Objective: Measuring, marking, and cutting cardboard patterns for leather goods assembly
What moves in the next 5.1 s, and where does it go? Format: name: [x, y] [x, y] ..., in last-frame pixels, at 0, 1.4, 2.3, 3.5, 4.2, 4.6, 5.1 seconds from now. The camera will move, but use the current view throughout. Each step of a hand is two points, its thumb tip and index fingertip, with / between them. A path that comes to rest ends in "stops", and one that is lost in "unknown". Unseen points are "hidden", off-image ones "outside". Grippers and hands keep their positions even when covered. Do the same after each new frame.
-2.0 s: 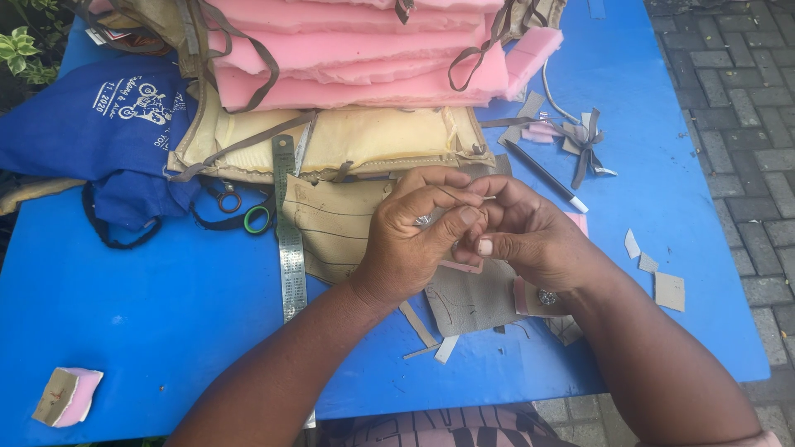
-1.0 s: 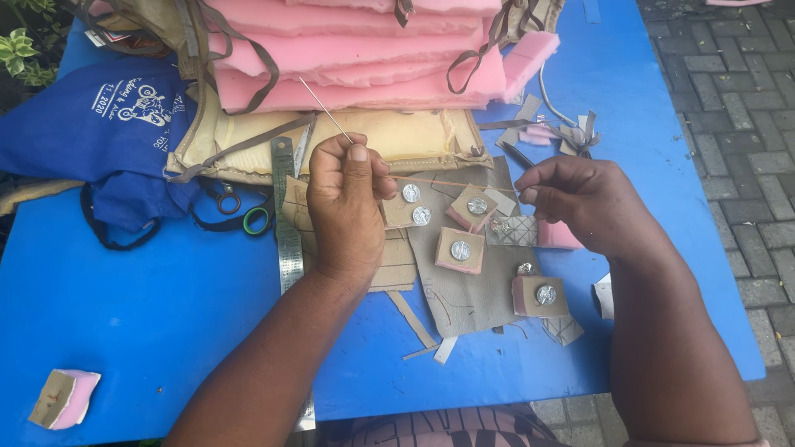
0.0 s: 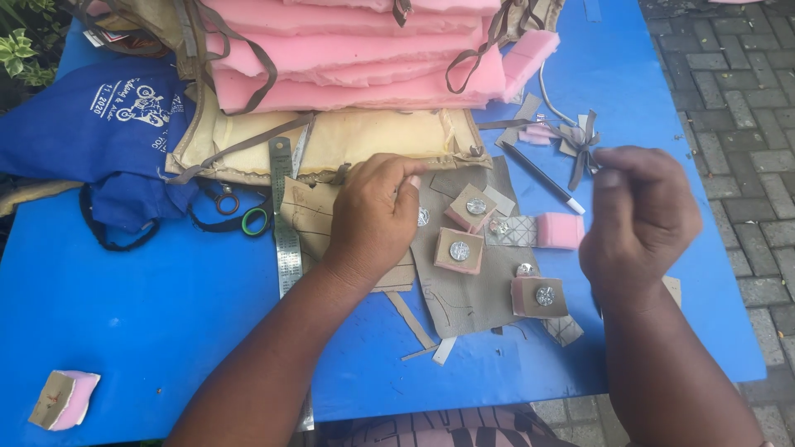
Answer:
green-and-black-handled scissors: [277, 187] [277, 187] [277, 187] [248, 200] [410, 163] [421, 171] [440, 179]
grey leather strip with pink foam pad: [535, 231] [513, 244] [491, 218] [426, 244] [429, 234] stops
left hand: [406, 173]/[422, 166] [487, 262]/[500, 219] [468, 223]/[472, 198] [320, 156]/[322, 137] [382, 164]/[368, 154] [388, 163]/[368, 155] [403, 167]/[388, 153]
right hand: [600, 167]/[591, 152] [519, 230]/[502, 239] [496, 210]/[483, 196] [452, 223]/[457, 200] [489, 190]/[486, 176] [509, 179]/[520, 160] [489, 204]/[500, 186]

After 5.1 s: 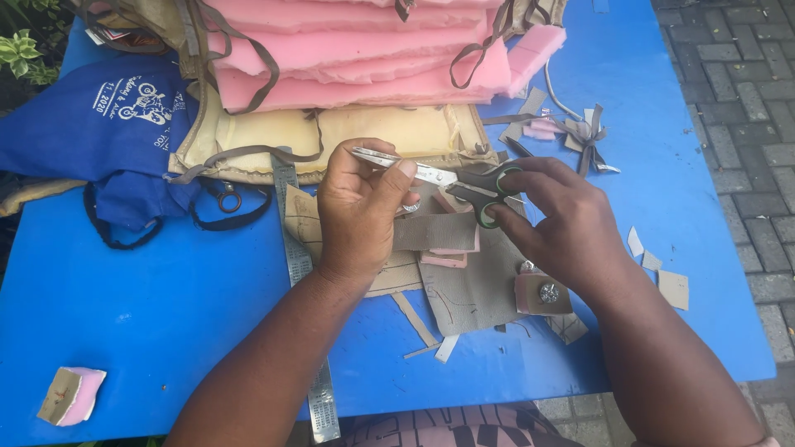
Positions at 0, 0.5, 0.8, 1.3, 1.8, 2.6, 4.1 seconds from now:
green-and-black-handled scissors: [441, 178] [497, 129] [533, 109] [479, 170] [429, 213] [449, 212] [460, 212]
grey leather strip with pink foam pad: [432, 232] [464, 247] [447, 247] [391, 148] [365, 104] [411, 157] [415, 178]
left hand: [403, 165]/[388, 151] [455, 244]/[470, 215] [434, 267]/[449, 241] [384, 145]/[358, 123] [354, 132]/[321, 113] [418, 168]/[396, 143] [436, 181]/[418, 154]
right hand: [491, 201]/[502, 184] [495, 182]/[488, 182] [515, 170]/[499, 175] [468, 245]/[460, 240] [435, 283]/[455, 270] [454, 274]/[473, 264] [460, 287]/[474, 269]

